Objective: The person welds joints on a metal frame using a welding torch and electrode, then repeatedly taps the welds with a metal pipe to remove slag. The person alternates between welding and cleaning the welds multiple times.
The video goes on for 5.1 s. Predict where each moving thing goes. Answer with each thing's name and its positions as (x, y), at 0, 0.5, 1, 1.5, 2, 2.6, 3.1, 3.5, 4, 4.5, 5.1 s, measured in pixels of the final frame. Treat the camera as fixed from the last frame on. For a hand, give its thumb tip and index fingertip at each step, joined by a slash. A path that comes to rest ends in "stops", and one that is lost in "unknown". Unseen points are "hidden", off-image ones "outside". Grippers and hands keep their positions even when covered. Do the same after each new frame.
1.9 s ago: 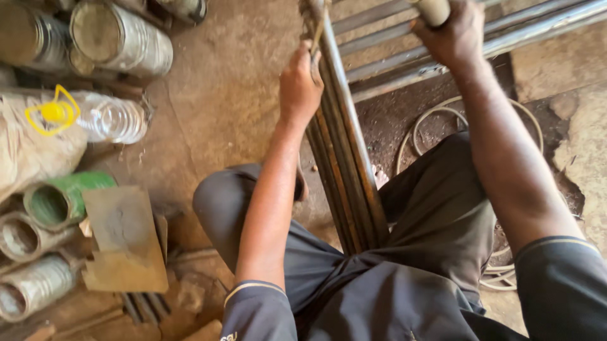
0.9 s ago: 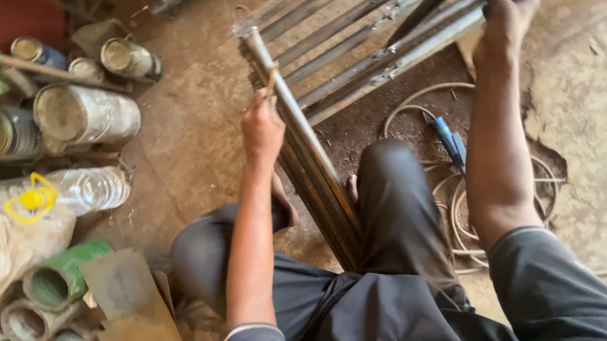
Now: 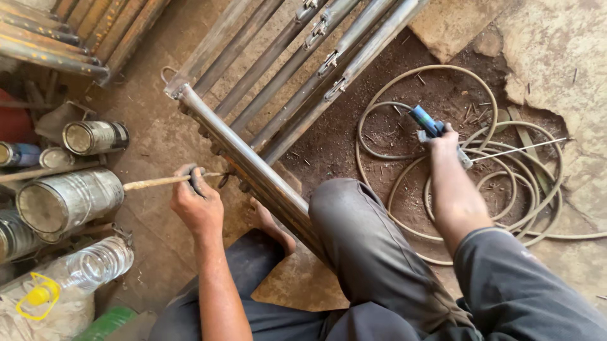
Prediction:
blue-handled welding torch with electrode: (440, 135) (462, 181) (400, 163) (397, 163) (395, 164) (396, 164) (395, 166) (391, 167) (393, 162) stops
thin stick-like tool: (175, 179) (187, 157) (184, 160) (187, 159) (188, 157) (189, 155) (193, 151) stops
left hand: (195, 169)/(195, 165) (205, 156)/(203, 152) (203, 159)/(203, 154) (205, 158)/(205, 152) (207, 157)/(205, 151) (206, 156)/(206, 151) stops
right hand: (453, 118)/(446, 121) (428, 208)/(464, 172) (394, 194)/(424, 153) (392, 195)/(418, 151) (392, 193)/(417, 152) (398, 194)/(417, 152) (391, 194)/(415, 153) (385, 195)/(410, 154) (396, 189)/(416, 151) (389, 192)/(411, 151) (397, 191)/(417, 151)

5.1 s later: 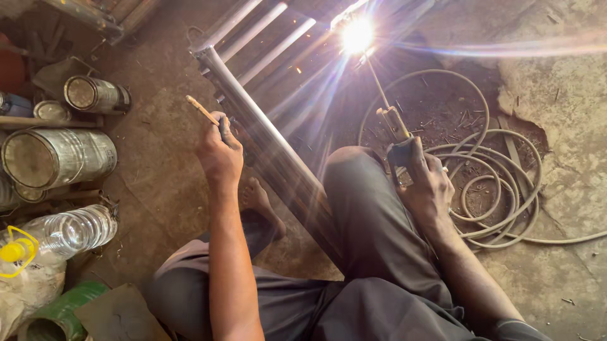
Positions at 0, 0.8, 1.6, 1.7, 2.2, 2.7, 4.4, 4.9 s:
blue-handled welding torch with electrode: (400, 146) (401, 146) (402, 145) (402, 145) (401, 143) (401, 141) (433, 162) (433, 162)
thin stick-like tool: (207, 113) (208, 112) (210, 110) (209, 110) (210, 110) (208, 111) (195, 149) (260, 104)
left hand: (224, 119)/(223, 115) (225, 120)/(224, 115) (226, 120)/(226, 114) (226, 118)/(226, 113) (226, 119)/(225, 114) (224, 120)/(226, 116) (215, 135)/(215, 132) (257, 118)/(251, 106)
right hand: (396, 179)/(421, 139) (396, 176)/(419, 136) (395, 175)/(420, 137) (398, 178)/(421, 136) (399, 175)/(422, 137) (388, 168)/(417, 131) unknown

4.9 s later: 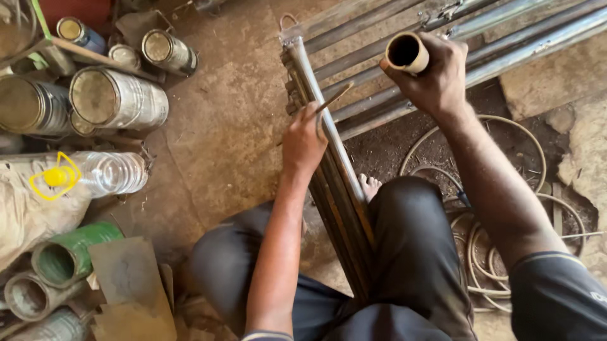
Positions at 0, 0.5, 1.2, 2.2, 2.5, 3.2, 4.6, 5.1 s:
hollow metal pipe: (410, 53) (404, 53) (467, 35) (406, 53) (401, 50) (406, 45) (381, 56) (451, 84)
thin stick-like tool: (324, 104) (320, 92) (307, 83) (267, 93) (293, 96) (328, 90) (325, 92) (225, 135)
left hand: (317, 117)/(316, 104) (316, 107)/(314, 99) (304, 104)/(302, 95) (281, 110)/(280, 102) (296, 110)/(296, 104) (321, 103)/(318, 91) (319, 104)/(316, 96) (250, 130)/(245, 123)
right hand: (383, 63)/(397, 53) (380, 71)/(394, 60) (378, 72)/(390, 49) (387, 64)/(407, 39) (378, 65)/(391, 51) (376, 62)/(382, 47) (367, 63)/(374, 60) (530, 48)/(521, 48)

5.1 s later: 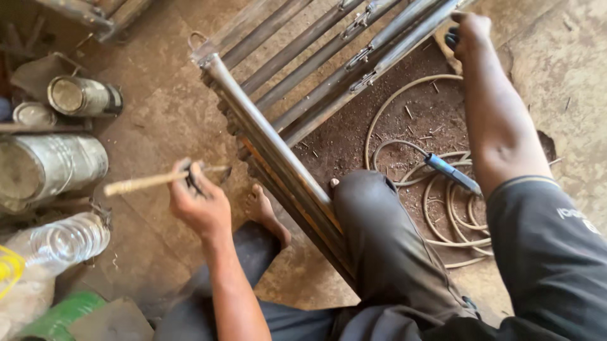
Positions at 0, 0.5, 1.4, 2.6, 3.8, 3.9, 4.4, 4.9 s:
hollow metal pipe: (389, 55) (406, 48) hidden (406, 47) (358, 78) stops
blue-handled welding torch with electrode: (453, 174) (453, 174) (453, 174) (453, 174) (426, 178) (415, 172) stops
thin stick-like tool: (166, 178) (165, 189) (214, 149) (216, 136) (200, 149) (202, 149) (206, 147) (205, 145)
left hand: (193, 164)/(185, 158) (195, 173)/(188, 168) (232, 154)/(227, 153) (236, 147)/(232, 145) (222, 149)/(219, 151) (224, 150)/(221, 152) (227, 151)/(226, 151) (227, 148)/(225, 149)
right hand: (454, 1)/(446, 2) outside unknown

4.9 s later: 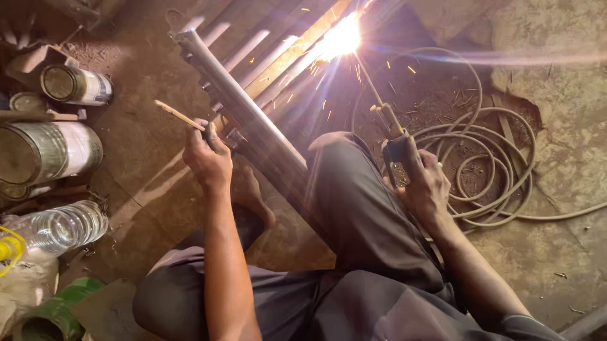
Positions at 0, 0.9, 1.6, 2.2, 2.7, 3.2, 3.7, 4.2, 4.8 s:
hollow metal pipe: (332, 48) (332, 48) (332, 48) (332, 48) (332, 48) (332, 48) (332, 48) (319, 40) (300, 28)
blue-handled welding torch with electrode: (396, 142) (396, 141) (398, 142) (396, 142) (395, 141) (469, 143) (411, 139) stops
thin stick-like tool: (188, 120) (188, 118) (189, 116) (190, 116) (190, 115) (190, 117) (188, 140) (189, 141) (247, 96)
left hand: (210, 124)/(208, 125) (210, 124)/(208, 124) (211, 122)/(208, 123) (213, 122)/(210, 122) (212, 121)/(210, 122) (212, 121)/(209, 124) (211, 133)/(208, 134) (212, 136)/(210, 135) (245, 114)/(240, 104)
right hand: (388, 179)/(411, 135) (387, 178)/(412, 134) (387, 177)/(413, 134) (388, 177)/(412, 136) (388, 177)/(412, 135) (439, 145)/(463, 130) (418, 24)/(441, 19) unknown

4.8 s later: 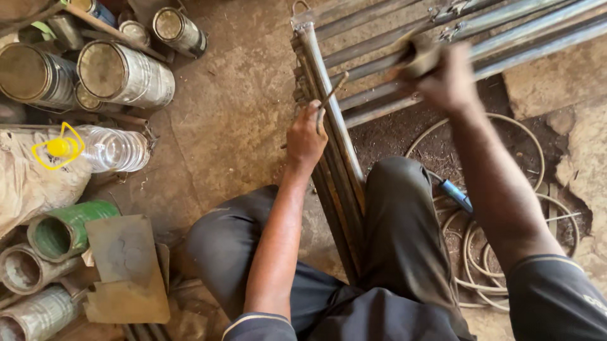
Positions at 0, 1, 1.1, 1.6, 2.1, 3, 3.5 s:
hollow metal pipe: (417, 57) (469, 48) (466, 62) (386, 74) (381, 89) (483, 57) hidden
blue-handled welding torch with electrode: (458, 197) (458, 197) (458, 197) (458, 197) (458, 197) (458, 197) (474, 209)
thin stick-like tool: (327, 98) (310, 93) (311, 96) (338, 104) (322, 104) (285, 95) (100, 265)
left hand: (319, 112)/(318, 102) (308, 112)/(305, 105) (309, 113)/(305, 105) (329, 114)/(328, 106) (318, 112)/(315, 104) (295, 107)/(293, 100) (39, 243)/(38, 232)
right hand: (413, 68)/(415, 58) (403, 58)/(416, 51) (395, 63)/(406, 56) (380, 86)/(384, 78) (366, 83)/(377, 79) (568, 59)/(567, 54) (480, 192)/(467, 189)

